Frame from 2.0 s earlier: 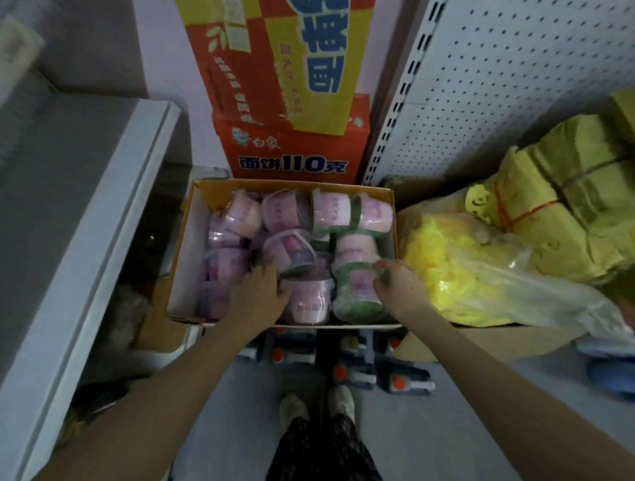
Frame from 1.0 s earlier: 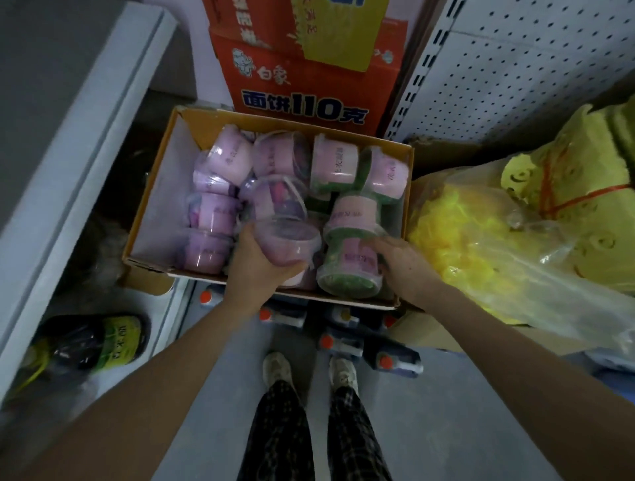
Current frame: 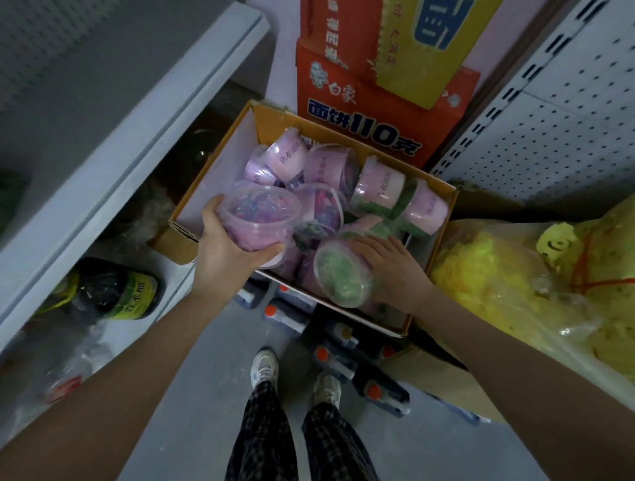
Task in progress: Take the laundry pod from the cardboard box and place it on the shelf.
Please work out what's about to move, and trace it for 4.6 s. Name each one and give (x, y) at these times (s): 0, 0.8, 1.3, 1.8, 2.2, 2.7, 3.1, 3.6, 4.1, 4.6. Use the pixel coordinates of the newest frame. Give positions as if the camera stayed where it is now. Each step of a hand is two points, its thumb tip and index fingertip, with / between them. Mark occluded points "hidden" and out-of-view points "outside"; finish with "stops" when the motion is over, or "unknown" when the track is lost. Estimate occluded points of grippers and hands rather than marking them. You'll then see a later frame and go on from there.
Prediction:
clear tub of green laundry pods: (347, 271) outside hidden hidden hidden hidden hidden hidden hidden hidden
right hand: (363, 295)/(352, 245) (87, 79)/outside unknown

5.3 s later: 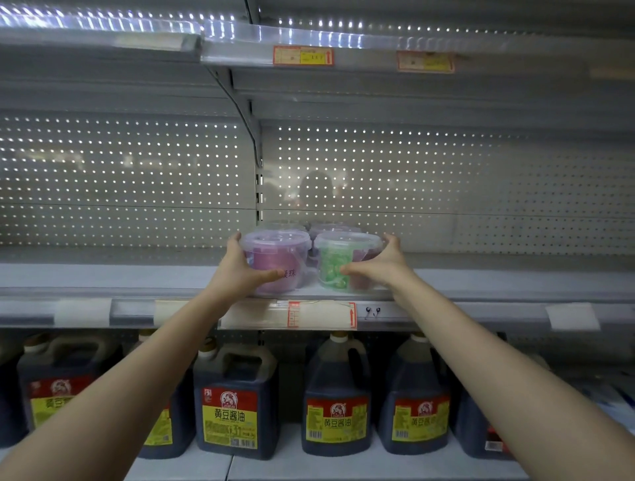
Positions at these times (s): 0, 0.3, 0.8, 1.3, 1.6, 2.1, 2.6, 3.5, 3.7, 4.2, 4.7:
left hand: (284, 274)/(238, 229) (284, 274)/(239, 230) (281, 273)/(239, 231) (282, 274)/(242, 233) (278, 277)/(239, 232) (264, 281)/(231, 235) (319, 318)/(317, 286) outside outside outside outside
right hand: (338, 268)/(384, 232) (350, 283)/(389, 227) (323, 270)/(384, 220) (332, 270)/(384, 227) (333, 271)/(385, 227) (346, 275)/(383, 234) (426, 329)/(428, 292) unknown

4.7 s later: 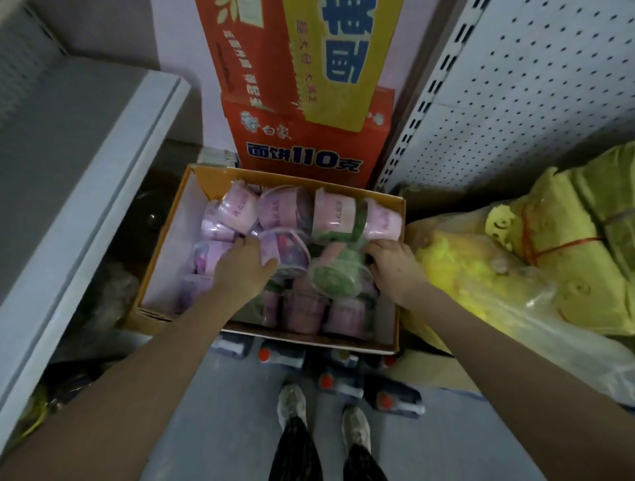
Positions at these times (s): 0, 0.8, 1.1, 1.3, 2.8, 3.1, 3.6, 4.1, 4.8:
clear tub of purple laundry pods: (283, 250) (282, 248) (282, 250) (272, 250) (275, 240) (230, 191) hidden hidden hidden
clear tub of green laundry pods: (339, 271) (336, 276) (337, 275) (332, 278) (340, 275) (340, 230) (343, 65) hidden hidden
left hand: (273, 256)/(258, 252) (298, 252)/(252, 249) (301, 258)/(259, 251) (289, 267)/(246, 247) (286, 245)/(272, 248) (242, 200)/(234, 206) unknown
right hand: (368, 269)/(359, 247) (358, 288)/(330, 253) (346, 289)/(335, 247) (332, 300)/(337, 250) (340, 310)/(356, 257) (325, 273)/(362, 209) (227, 216)/outside unknown

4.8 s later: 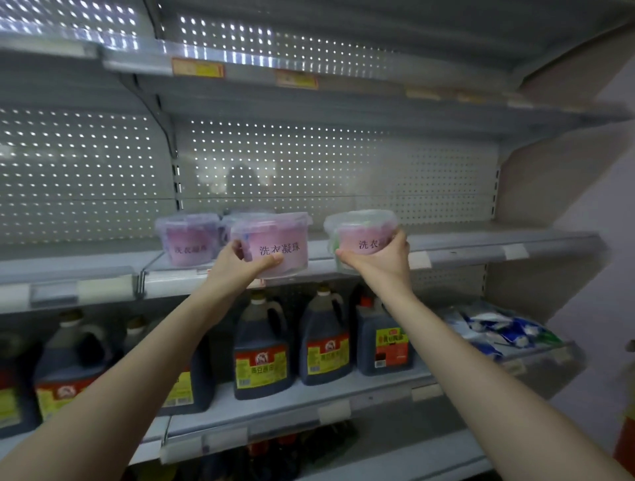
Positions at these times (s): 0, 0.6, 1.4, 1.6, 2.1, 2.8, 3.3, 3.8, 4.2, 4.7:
clear tub of purple laundry pods: (273, 243) (274, 236) (275, 230) (278, 220) (268, 189) (262, 180) (261, 175) (260, 174) (263, 174) (300, 177)
clear tub of green laundry pods: (362, 237) (357, 222) (346, 220) (346, 219) (335, 200) (308, 207) (300, 202) (294, 200) (293, 199) (311, 198)
left hand: (281, 255)/(269, 244) (282, 245)/(267, 232) (289, 239)/(268, 229) (289, 229)/(271, 221) (277, 198)/(263, 193) (269, 185)/(260, 181) (264, 179)/(257, 178) (266, 180)/(257, 177) (269, 182)/(260, 178) (306, 184)/(294, 179)
right hand: (337, 250)/(387, 227) (319, 239)/(368, 213) (323, 240)/(346, 231) (327, 241)/(353, 223) (308, 229)/(330, 212) (306, 226)/(329, 212) (294, 228)/(310, 213) (288, 225)/(303, 209) (291, 224)/(301, 209) (318, 211)/(325, 205)

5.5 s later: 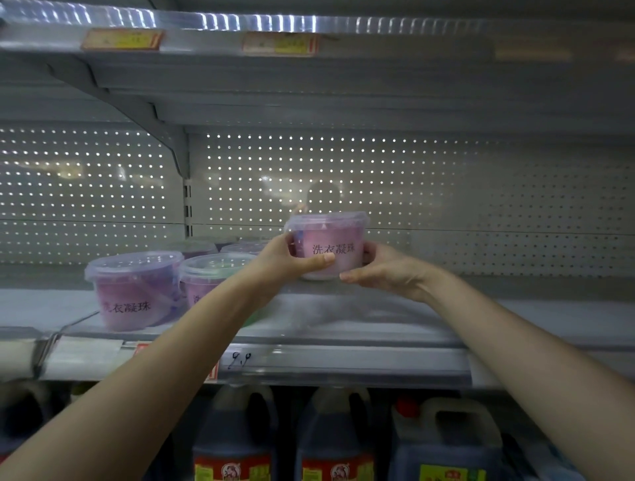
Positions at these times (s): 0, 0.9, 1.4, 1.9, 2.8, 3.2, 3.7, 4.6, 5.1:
clear tub of purple laundry pods: (328, 245) (322, 276) (317, 271) stops
left hand: (333, 260)/(327, 246) (251, 228)/(257, 222) (251, 231)/(255, 224) (240, 252)/(245, 239) outside outside unknown
right hand: (335, 288)/(327, 258) (331, 309)/(328, 286) (316, 299)/(333, 278) (329, 300)/(341, 281) outside unknown

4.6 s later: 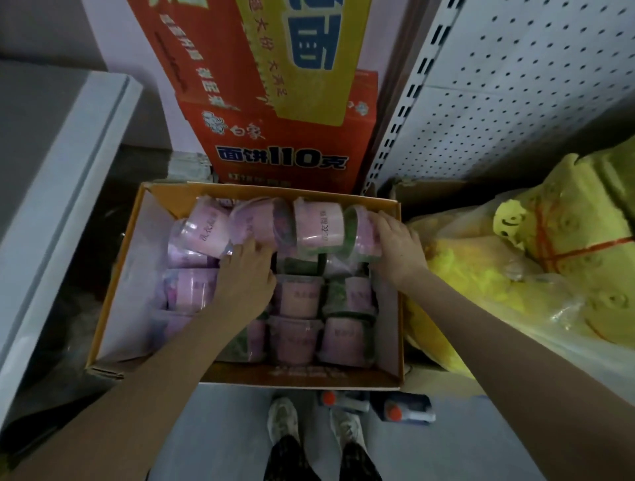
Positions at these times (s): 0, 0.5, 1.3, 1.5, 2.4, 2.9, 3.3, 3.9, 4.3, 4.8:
clear tub of green laundry pods: (363, 234) (368, 231) (412, 187) (418, 194) (419, 183) (186, 24) hidden hidden hidden hidden
clear tub of green laundry pods: (319, 225) (319, 225) (316, 224) (315, 222) (309, 206) hidden hidden hidden hidden hidden
left hand: (270, 268)/(267, 255) (278, 267)/(277, 254) (328, 228)/(307, 232) (327, 203)/(293, 237) (343, 228)/(281, 188) unknown
right hand: (364, 254)/(370, 208) (362, 252)/(376, 205) (393, 224)/(426, 167) (401, 228)/(429, 171) (399, 227)/(440, 154) (170, 221)/outside unknown

